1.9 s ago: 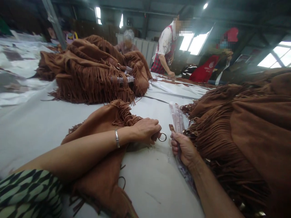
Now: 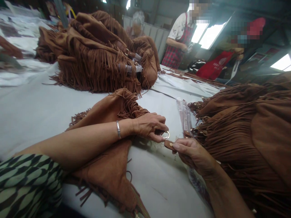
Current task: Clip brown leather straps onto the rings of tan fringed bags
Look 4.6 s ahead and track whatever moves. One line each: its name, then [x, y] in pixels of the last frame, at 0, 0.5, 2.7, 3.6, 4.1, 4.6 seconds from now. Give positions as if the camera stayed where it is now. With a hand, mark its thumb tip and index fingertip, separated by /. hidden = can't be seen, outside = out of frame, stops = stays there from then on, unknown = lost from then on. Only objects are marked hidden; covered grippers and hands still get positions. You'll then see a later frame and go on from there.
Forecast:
tan fringed suede bag: [108, 147] [108, 146] [109, 123] [108, 141] [106, 141] [108, 143]
brown leather strap in plastic sleeve: [193, 174] [193, 175] hidden [192, 172] [188, 173] [188, 172]
left hand: [163, 139]/[163, 133] [163, 138]/[163, 133] [167, 146]/[164, 138] [167, 145]/[165, 139] [165, 138]/[161, 137] [162, 143]/[162, 142]
right hand: [172, 142]/[175, 153] [173, 140]/[175, 148] [168, 142]/[173, 148] [171, 137]/[173, 144] [168, 135]/[169, 141] [169, 135]/[171, 142]

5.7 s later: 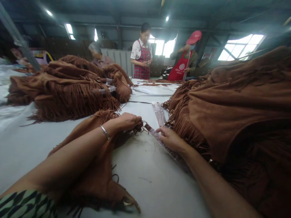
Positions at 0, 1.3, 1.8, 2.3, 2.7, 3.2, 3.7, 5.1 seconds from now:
tan fringed suede bag: [93, 157] [83, 153] [83, 153] [83, 153] [89, 151] [91, 142] [91, 141] [90, 145]
brown leather strap in plastic sleeve: [167, 148] [147, 165] [140, 163] [145, 154] [148, 146] [143, 140] [139, 137] [141, 137]
left hand: [141, 124]/[138, 125] [154, 169]/[152, 170] [150, 147]/[151, 149] unknown
right hand: [158, 136]/[155, 133] [141, 127]/[142, 129] [146, 144]/[140, 137] [128, 183]/[130, 187] [142, 155]/[143, 163] [138, 146]/[139, 154] [126, 147]/[130, 155] [125, 149]/[131, 156]

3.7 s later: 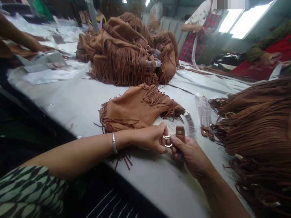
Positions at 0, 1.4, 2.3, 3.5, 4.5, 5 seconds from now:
brown leather strap in plastic sleeve: [191, 130] [193, 132] [197, 140] [193, 145] [191, 141] [193, 135]
left hand: [165, 151]/[167, 137] [166, 155]/[167, 142] [167, 147]/[161, 145] [165, 161]/[161, 153] [165, 160]/[161, 152] [160, 168]/[162, 159]
right hand: [170, 134]/[169, 144] [170, 136]/[170, 146] [177, 155]/[177, 163] [169, 164]/[174, 177] [168, 157]/[177, 170] [168, 160]/[171, 166]

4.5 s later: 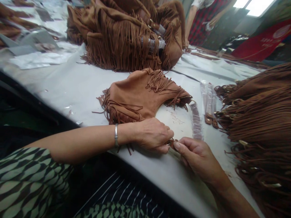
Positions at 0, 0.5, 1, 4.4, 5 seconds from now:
brown leather strap in plastic sleeve: [197, 127] [201, 121] [200, 121] hidden hidden
tan fringed suede bag: [271, 118] [271, 118] [271, 118] [162, 135] [154, 109]
brown leather strap in plastic sleeve: hidden hidden hidden [229, 104] [210, 94]
left hand: [168, 147]/[164, 139] [163, 154]/[165, 145] [162, 148]/[163, 143] [176, 87]/[164, 86] [189, 112]/[182, 114]
right hand: [172, 143]/[180, 155] [172, 146]/[175, 152] [172, 142]/[178, 149] [225, 133]/[217, 135] [202, 95]/[204, 95]

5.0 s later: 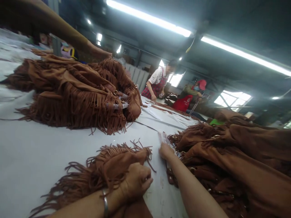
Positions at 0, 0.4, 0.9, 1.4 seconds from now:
tan fringed suede bag: [114, 182] [110, 180] [113, 200] [113, 200]
brown leather strap in plastic sleeve: [164, 145] [165, 148] [135, 160] [135, 185]
left hand: [150, 178]/[144, 181] [151, 171]/[146, 175] [135, 132]/[134, 139] [136, 138]/[136, 153]
right hand: [159, 147]/[161, 146] [160, 142]/[162, 142] [148, 185]/[145, 168] outside

